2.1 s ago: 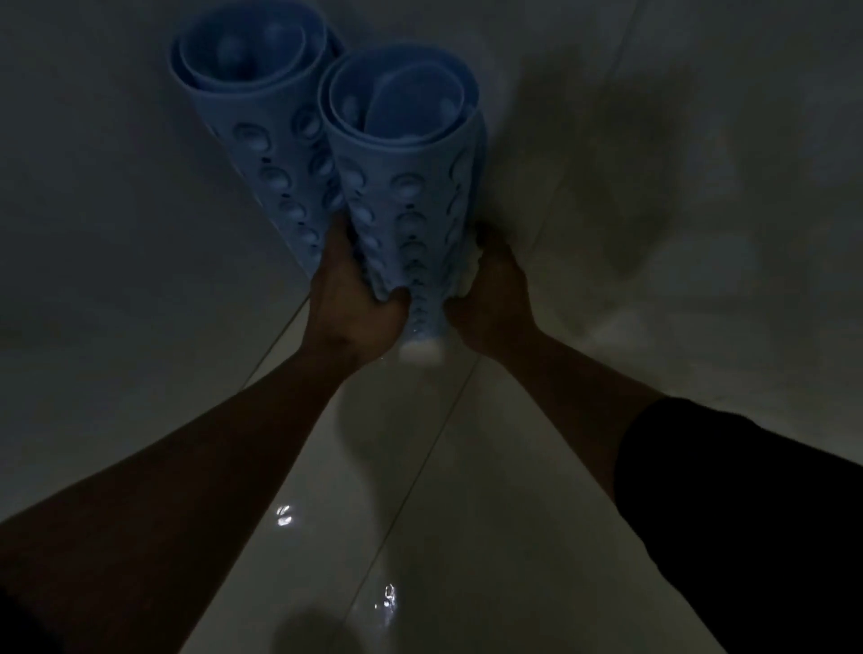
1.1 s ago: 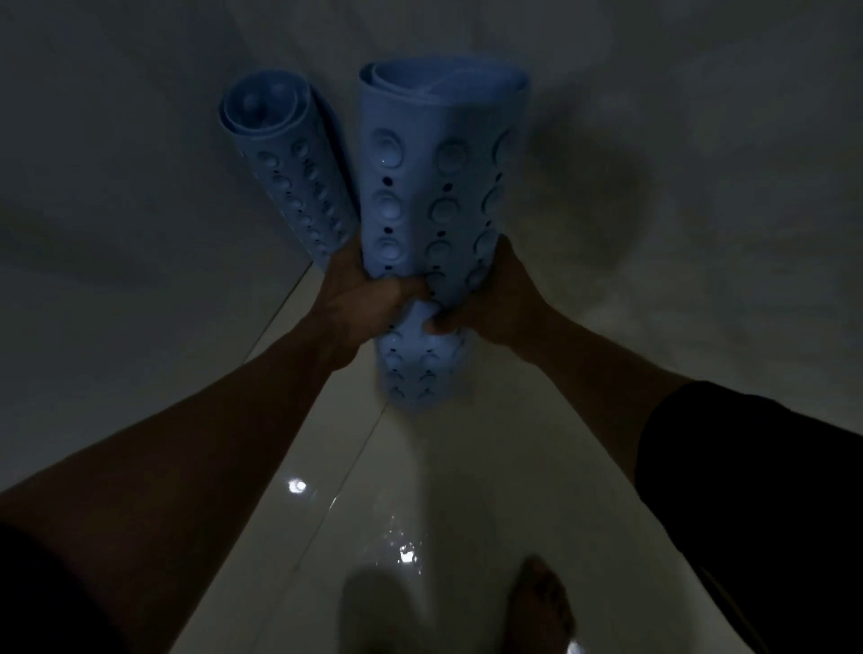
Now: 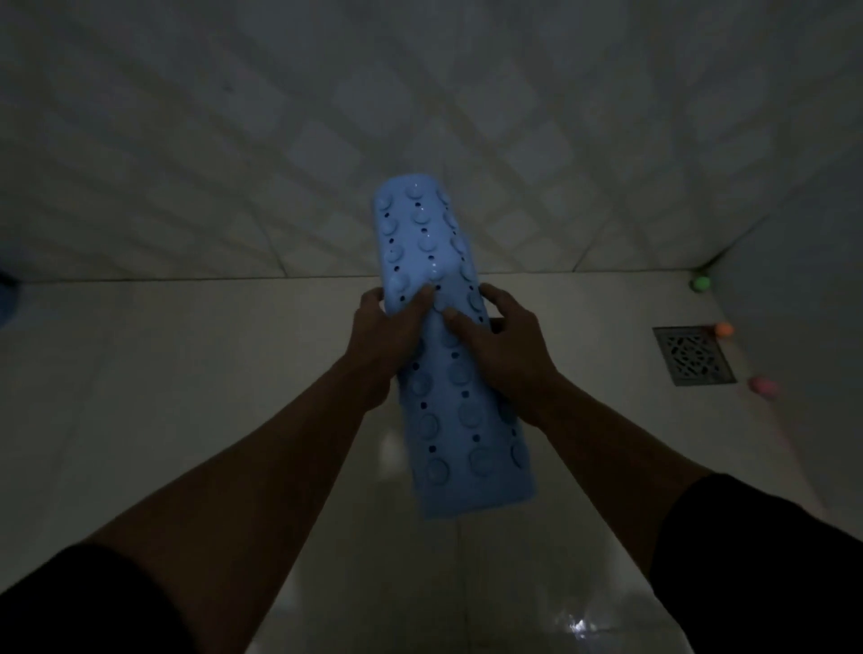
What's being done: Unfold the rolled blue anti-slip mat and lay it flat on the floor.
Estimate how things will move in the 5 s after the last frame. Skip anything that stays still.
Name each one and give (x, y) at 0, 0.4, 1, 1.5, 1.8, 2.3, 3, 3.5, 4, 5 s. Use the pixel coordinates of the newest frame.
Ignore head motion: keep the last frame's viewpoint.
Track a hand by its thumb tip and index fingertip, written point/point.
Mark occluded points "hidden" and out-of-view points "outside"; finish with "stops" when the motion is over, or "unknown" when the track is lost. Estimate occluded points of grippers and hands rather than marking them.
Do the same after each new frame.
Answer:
blue anti-slip mat: (445, 344) (492, 374) (494, 388) (477, 407) (457, 411) (439, 412) (422, 416) (386, 419) (387, 419) (339, 424)
left hand: (435, 287)/(403, 293) (491, 336)/(475, 317) (498, 372)/(471, 343) (468, 391)/(452, 368) (448, 410)/(418, 383) (413, 441)/(386, 405) (338, 438)/(345, 446) (297, 441)/(298, 440) (267, 442)/(281, 447) (172, 452)/(158, 433)
right hand: (445, 310)/(473, 285) (501, 345)/(507, 334) (510, 370)/(520, 354) (486, 391)/(498, 369) (466, 414)/(480, 391) (420, 414)/(440, 399) (371, 407)/(385, 380) (324, 410)/(351, 377) (303, 408)/(327, 384) (201, 418)/(209, 387)

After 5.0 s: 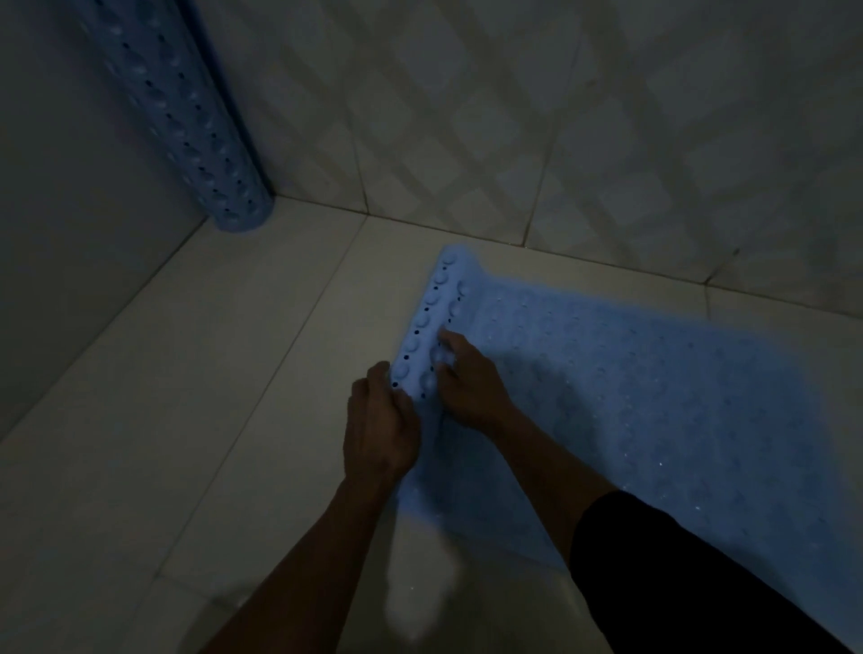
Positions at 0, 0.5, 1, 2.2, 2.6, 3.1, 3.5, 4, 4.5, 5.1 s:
blue anti-slip mat: (607, 425) (573, 414) (549, 408) (536, 391) (540, 406) (578, 428) (580, 430) (553, 418) (560, 419) (561, 413)
left hand: (404, 391)/(389, 366) (377, 389)/(371, 361) (390, 334)/(376, 297) (417, 312)/(418, 284) (421, 312)/(416, 287) (407, 430)/(387, 382) (406, 427)/(386, 381) (561, 480)/(541, 421) (678, 501)/(666, 441) (679, 497)/(674, 446)
right hand: (437, 365)/(444, 334) (429, 385)/(433, 349) (454, 344)/(459, 311) (439, 331)/(451, 295) (439, 330)/(449, 298) (431, 461)/(449, 404) (433, 458)/(446, 409) (616, 510)/(631, 461) (702, 514)/(729, 466) (706, 505)/(713, 467)

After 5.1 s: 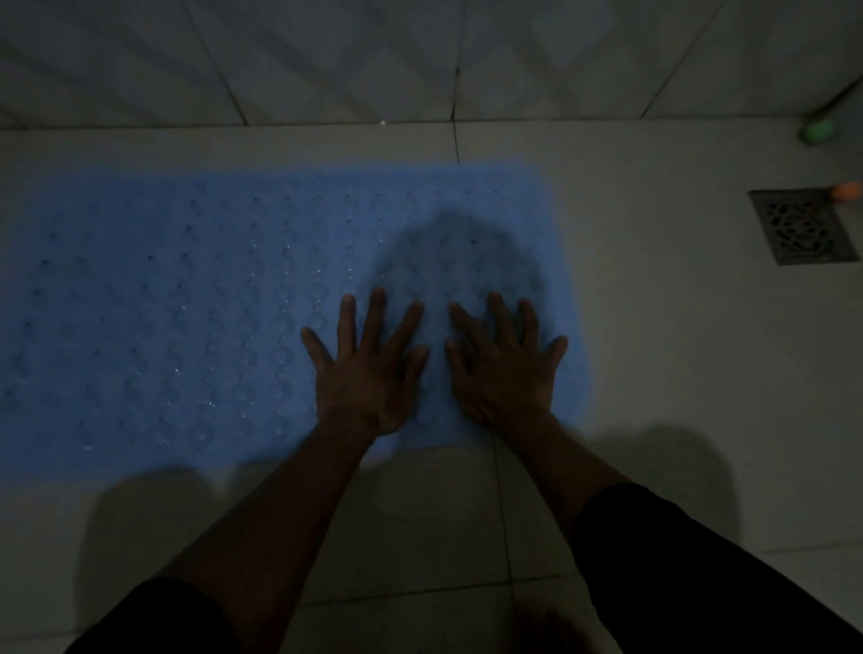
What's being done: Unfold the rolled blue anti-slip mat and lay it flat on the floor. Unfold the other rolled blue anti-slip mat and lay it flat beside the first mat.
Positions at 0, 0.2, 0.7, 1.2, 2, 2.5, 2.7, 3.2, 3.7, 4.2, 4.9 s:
left hand: (423, 349)/(415, 301) (413, 325)/(399, 283) (403, 222)/(389, 180) (406, 218)/(379, 175) (401, 221)/(383, 177) (261, 259)/(256, 208) (126, 151)/(114, 115) outside outside outside outside
right hand: (449, 347)/(459, 309) (453, 300)/(473, 271) (439, 219)/(457, 179) (440, 218)/(471, 177) (441, 215)/(456, 186) (297, 246)/(325, 209) (134, 132)/(174, 89) outside outside outside outside

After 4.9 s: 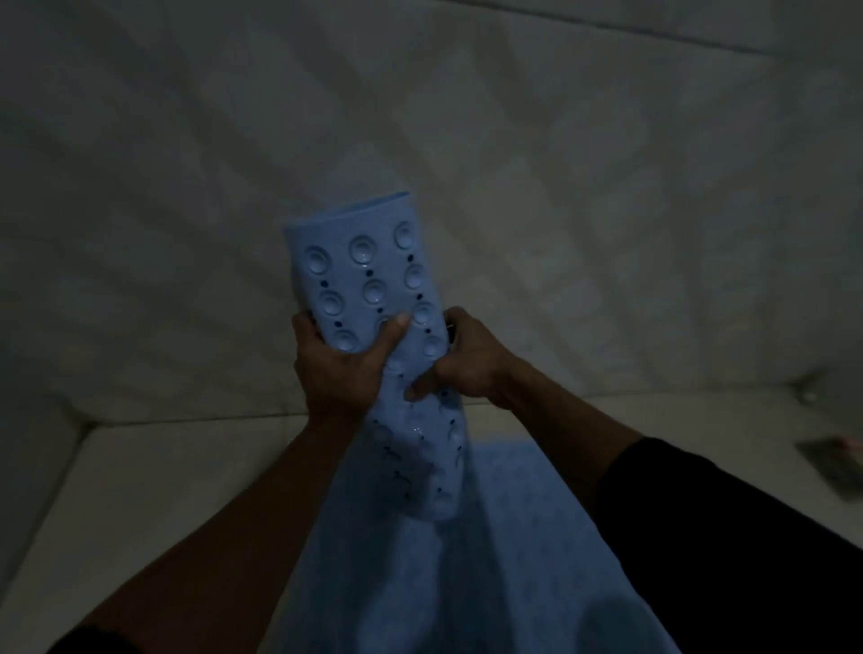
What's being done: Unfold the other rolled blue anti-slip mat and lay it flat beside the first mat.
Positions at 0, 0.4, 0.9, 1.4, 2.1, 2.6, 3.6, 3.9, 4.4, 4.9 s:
blue anti-slip mat: (388, 348) (560, 415) (700, 526) outside outside outside outside outside outside outside
left hand: (399, 312)/(344, 308) (601, 361)/(534, 351) (746, 448)/(683, 449) (769, 616)/(665, 584) outside outside outside outside outside outside
right hand: (402, 404)/(423, 338) (595, 448)/(599, 398) (762, 496)/(738, 477) (756, 612)/(710, 608) outside outside outside outside outside outside

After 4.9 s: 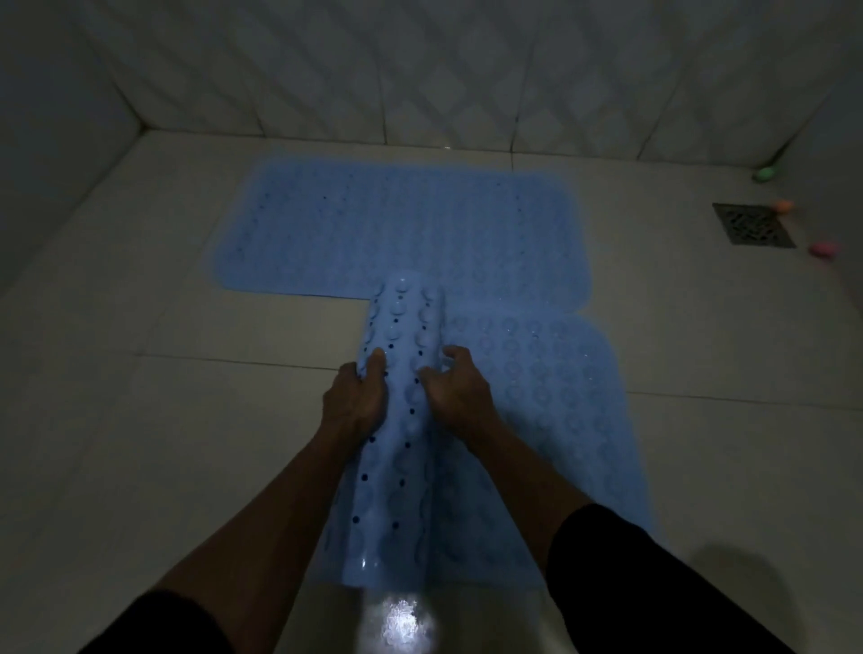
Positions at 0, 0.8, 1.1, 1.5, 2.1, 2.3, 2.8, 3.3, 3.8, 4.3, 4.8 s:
blue anti-slip mat: (479, 438) (451, 426) (441, 420) (422, 410) (385, 427) (383, 421) (371, 419) (354, 399) (353, 389) (370, 411) (369, 418)
left hand: (380, 348)/(364, 366) (314, 355)/(307, 364) (306, 390)/(272, 358) (256, 379)/(235, 359) (213, 375)/(193, 349) (250, 362)/(226, 334) (249, 338)/(231, 310) (254, 335)/(237, 305) (255, 334)/(239, 307) (247, 345)/(222, 322) (230, 457)/(205, 417)
right hand: (418, 368)/(439, 352) (334, 363)/(362, 340) (322, 359)/(335, 339) (286, 373)/(288, 346) (286, 360)/(287, 325) (285, 362)/(292, 322) (275, 334)/(285, 295) (276, 339)/(286, 301) (278, 341)/(290, 303) (273, 339)/(282, 304) (263, 478)/(264, 427)

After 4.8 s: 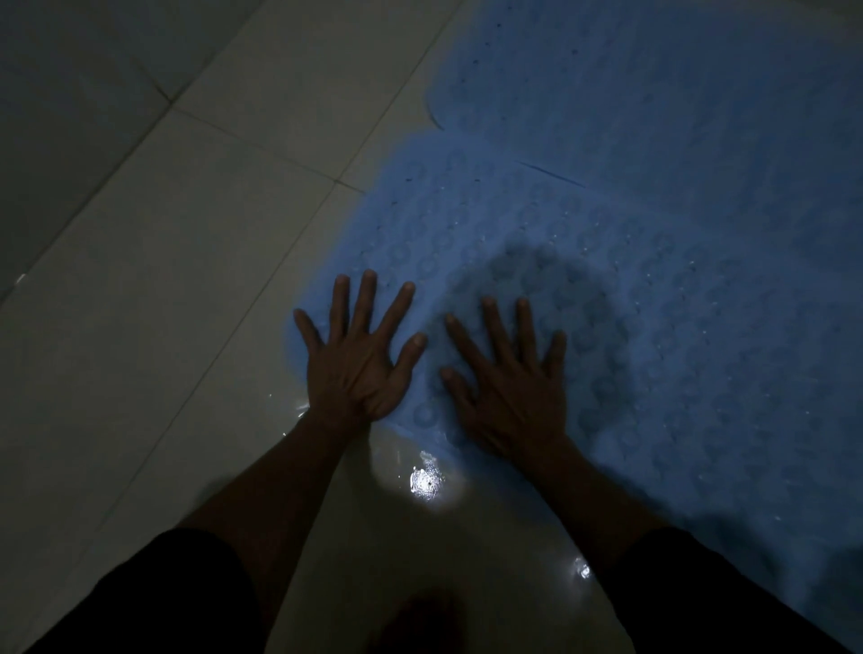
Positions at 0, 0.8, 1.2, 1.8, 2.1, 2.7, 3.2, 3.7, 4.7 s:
blue anti-slip mat: (593, 357) outside outside outside outside outside outside outside hidden
left hand: (419, 336)/(402, 282) (595, 420)/(595, 358) (610, 416)/(612, 358) (750, 483)/(754, 410) (770, 458)/(753, 386) (787, 271)/(769, 217) (777, 273)/(765, 213) (784, 270)/(764, 213) unknown
right hand: (450, 373)/(461, 318) (620, 447)/(655, 393) (631, 452)/(668, 399) (789, 512)/(860, 478) (833, 471)/(860, 456) (836, 300)/outside (824, 302)/outside (826, 299)/outside unknown

